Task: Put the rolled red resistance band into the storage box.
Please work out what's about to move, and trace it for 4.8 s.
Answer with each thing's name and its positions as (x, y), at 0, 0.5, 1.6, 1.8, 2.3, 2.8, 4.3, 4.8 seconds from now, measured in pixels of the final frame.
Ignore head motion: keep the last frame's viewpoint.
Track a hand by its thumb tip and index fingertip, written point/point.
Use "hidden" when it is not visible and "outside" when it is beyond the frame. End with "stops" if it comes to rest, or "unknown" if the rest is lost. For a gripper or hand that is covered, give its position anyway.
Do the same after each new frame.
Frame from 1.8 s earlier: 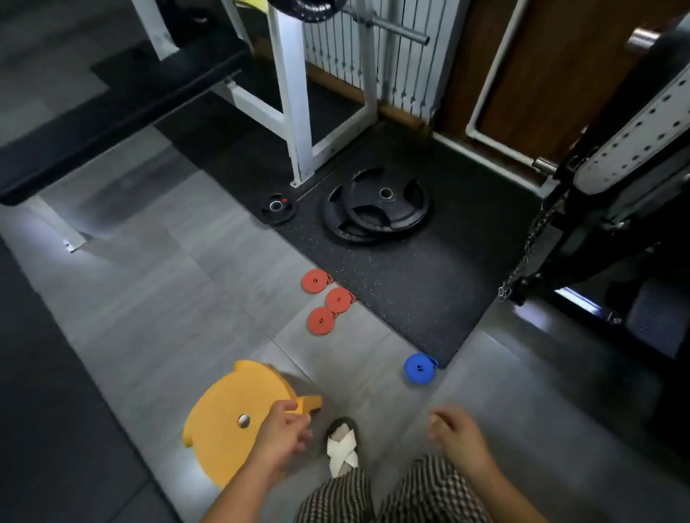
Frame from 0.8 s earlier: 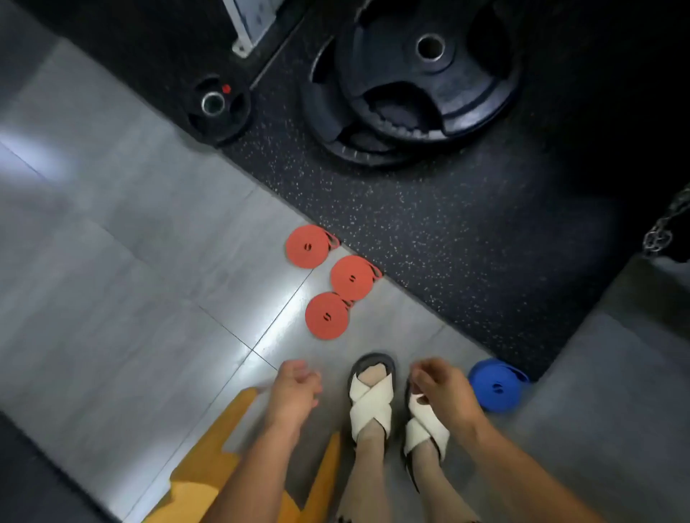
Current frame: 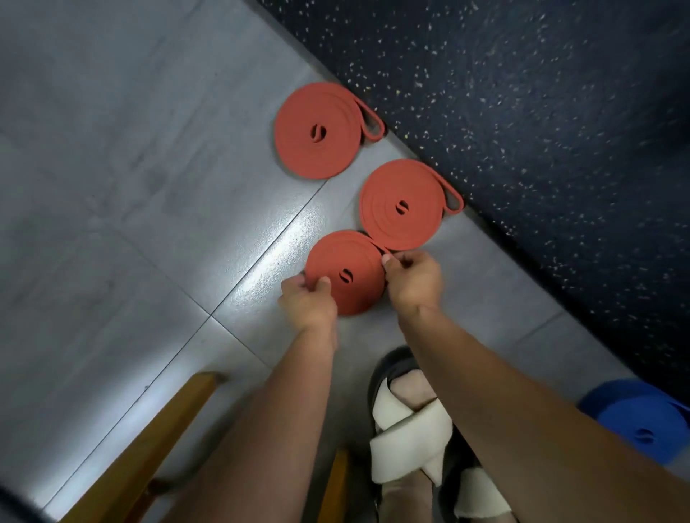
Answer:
rolled red resistance band: (345, 274) (354, 294) (477, 269) (476, 269) (486, 284) (494, 288) (492, 293) outside
rolled red resistance band: (401, 205) (401, 205) (401, 205) (404, 207) (396, 211) (397, 220) (407, 226) outside
left hand: (325, 277)/(311, 273) (328, 291)/(326, 287) (419, 250)/(410, 146) (415, 247)/(405, 153) (416, 253)/(426, 175) (420, 261)/(429, 186) (425, 267)/(438, 205) outside
right hand: (385, 253)/(386, 263) (396, 281)/(387, 275) (514, 260)/(511, 248) (512, 260)/(510, 248) (523, 275)/(523, 265) (534, 280)/(531, 269) (532, 286)/(529, 273) outside

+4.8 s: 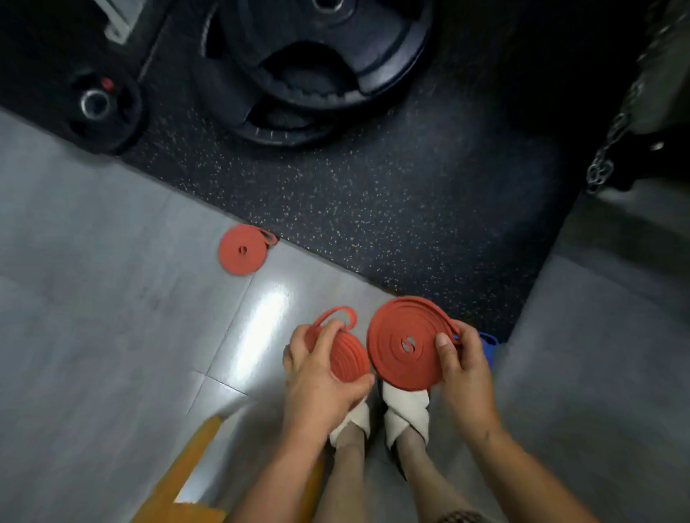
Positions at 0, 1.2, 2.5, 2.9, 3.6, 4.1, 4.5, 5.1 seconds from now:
rolled red resistance band: (410, 344) hidden hidden hidden hidden hidden outside outside
rolled red resistance band: (339, 354) hidden hidden hidden hidden hidden outside outside

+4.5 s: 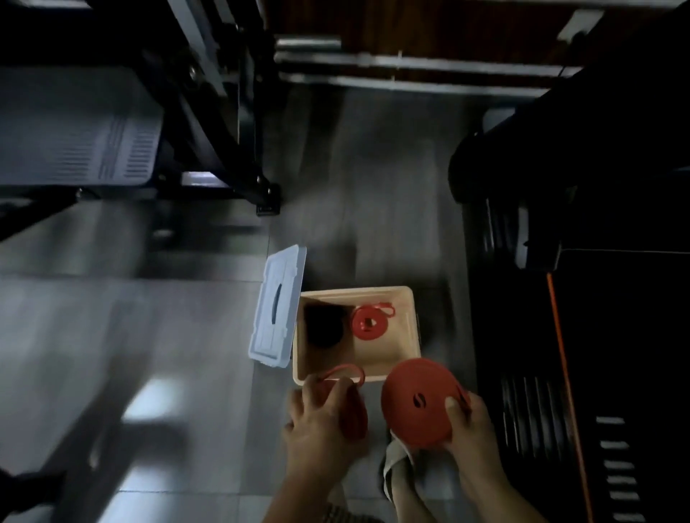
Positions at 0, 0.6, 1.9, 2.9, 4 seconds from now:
rolled red resistance band: (420, 401) (374, 329) (375, 320) hidden hidden
rolled red resistance band: (343, 409) (345, 337) (358, 323) (371, 320) (333, 396)
left hand: (370, 431)/(352, 367) (358, 356)/(352, 323) (373, 342)/(370, 314) (373, 338)/(356, 321) outside
right hand: (437, 393)/(446, 390) (385, 325)/(391, 322) (381, 325)/(384, 326) (382, 329)/(380, 325) (391, 499)/(374, 492)

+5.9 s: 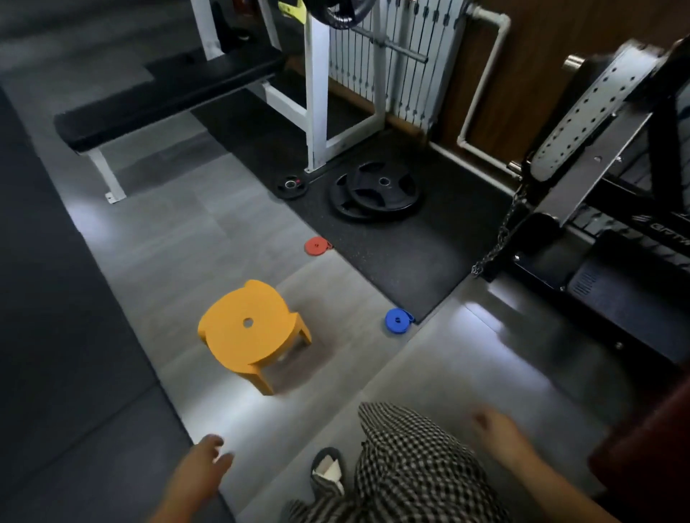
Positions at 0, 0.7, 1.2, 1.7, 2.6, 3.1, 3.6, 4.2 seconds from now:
rolled red resistance band: (316, 247) (316, 247) (316, 247) (316, 247) (317, 245) (316, 248) (316, 242) (334, 158)

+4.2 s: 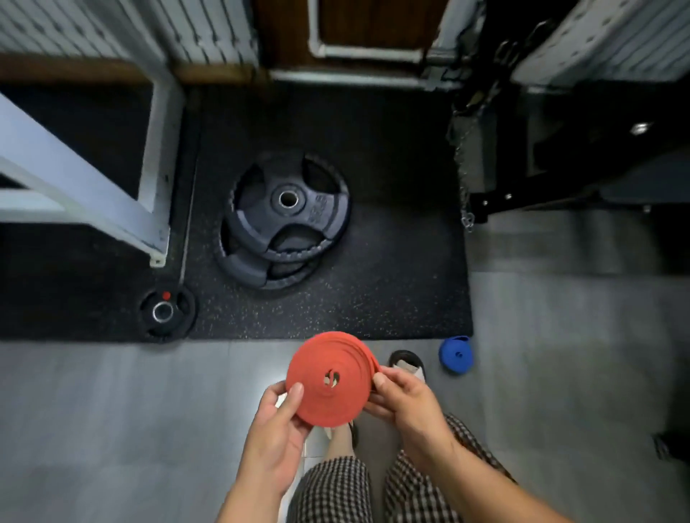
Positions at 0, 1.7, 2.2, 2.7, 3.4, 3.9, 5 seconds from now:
rolled red resistance band: (331, 378) outside outside outside outside outside outside
left hand: (301, 386)/(301, 382) outside unknown
right hand: (373, 378)/(362, 372) outside unknown

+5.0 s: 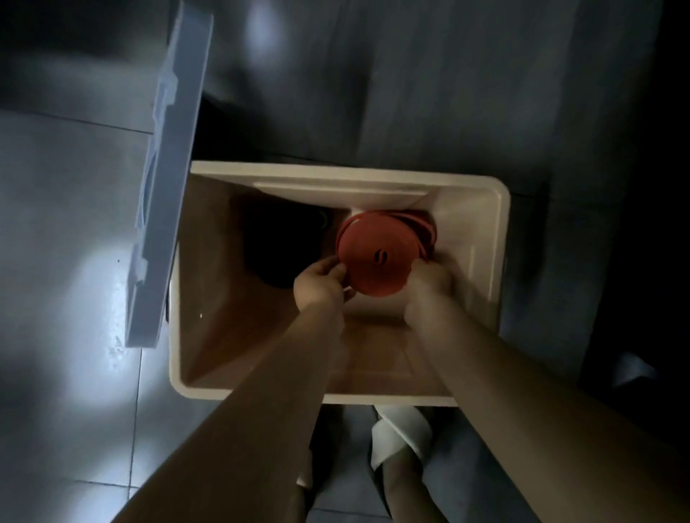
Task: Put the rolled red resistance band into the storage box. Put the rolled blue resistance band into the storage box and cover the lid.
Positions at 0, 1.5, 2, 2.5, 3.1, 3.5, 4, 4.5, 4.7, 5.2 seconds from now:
rolled red resistance band: (379, 256) (378, 275) (378, 275) hidden hidden hidden hidden hidden hidden hidden

